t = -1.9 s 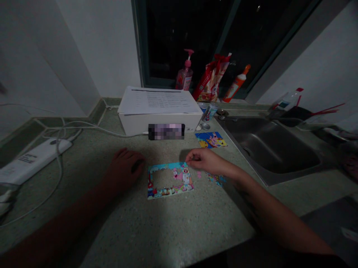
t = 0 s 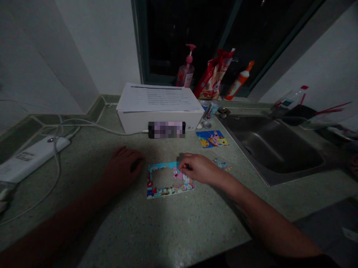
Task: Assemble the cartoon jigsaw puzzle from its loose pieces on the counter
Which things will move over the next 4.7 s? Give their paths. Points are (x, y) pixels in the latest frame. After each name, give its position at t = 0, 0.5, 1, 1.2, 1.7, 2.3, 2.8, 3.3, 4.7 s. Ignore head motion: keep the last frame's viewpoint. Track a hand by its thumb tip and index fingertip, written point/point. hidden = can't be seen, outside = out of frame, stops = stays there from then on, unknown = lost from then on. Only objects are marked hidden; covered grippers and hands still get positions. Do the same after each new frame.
right hand: (183, 169)/(180, 172) (211, 147)/(209, 148) (223, 154)/(221, 156) (221, 156)/(219, 158) (196, 164)/(194, 164) (197, 165)/(191, 164) (199, 164)/(196, 166) (198, 164)/(195, 165) (200, 177)/(198, 172)

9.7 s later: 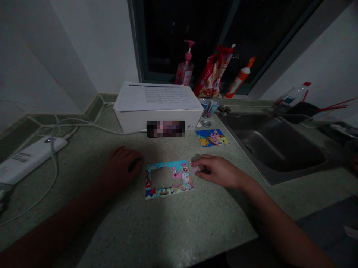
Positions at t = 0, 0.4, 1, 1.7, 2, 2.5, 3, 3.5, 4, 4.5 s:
pink jigsaw piece: (197, 169) (198, 170) (198, 171) (176, 178) stops
right hand: (198, 173)/(192, 169) (198, 173)/(193, 169) (199, 173)/(199, 173) (175, 178)/(176, 178) (176, 180)/(175, 181) (178, 179)/(175, 180) (179, 181)/(176, 183) (178, 178)/(176, 180) (195, 155)/(191, 157) (220, 135)/(221, 138)

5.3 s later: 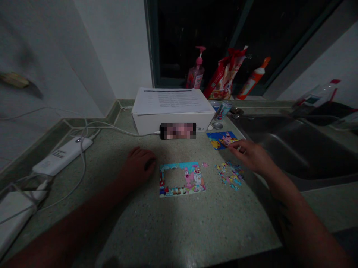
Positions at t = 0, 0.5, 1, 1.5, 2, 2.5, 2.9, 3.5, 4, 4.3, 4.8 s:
right hand: (230, 148)/(227, 150) (229, 149)/(226, 151) (226, 150)/(224, 152) (225, 150)/(223, 153) (225, 151)/(222, 153) (224, 152)/(221, 154) (222, 154)/(219, 155) (207, 164)/(206, 164) (208, 166)/(201, 167) (210, 165)/(203, 162) (207, 166)/(204, 166)

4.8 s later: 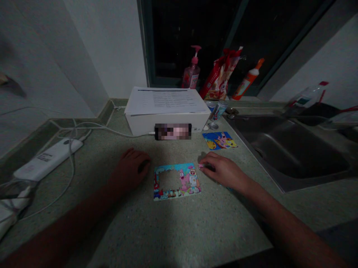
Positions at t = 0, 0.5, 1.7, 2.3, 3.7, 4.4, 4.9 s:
right hand: (203, 167)/(200, 167) (205, 165)/(200, 164) (204, 168)/(199, 167) (205, 169)/(201, 168) (212, 162)/(208, 162) (204, 168)/(200, 167) (204, 169)/(204, 169)

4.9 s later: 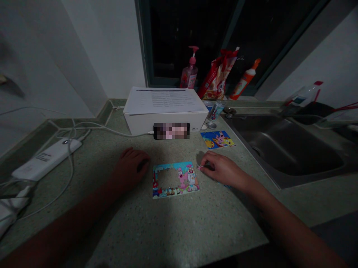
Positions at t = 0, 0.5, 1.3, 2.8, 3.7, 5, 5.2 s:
pink jigsaw piece: (200, 167) (200, 168) (197, 169) (186, 177) stops
right hand: (203, 167)/(202, 168) (204, 169)/(203, 171) (198, 168)/(198, 169) (191, 180)/(186, 184) (227, 150)/(225, 152) (194, 179)/(184, 176) (194, 178)/(185, 175)

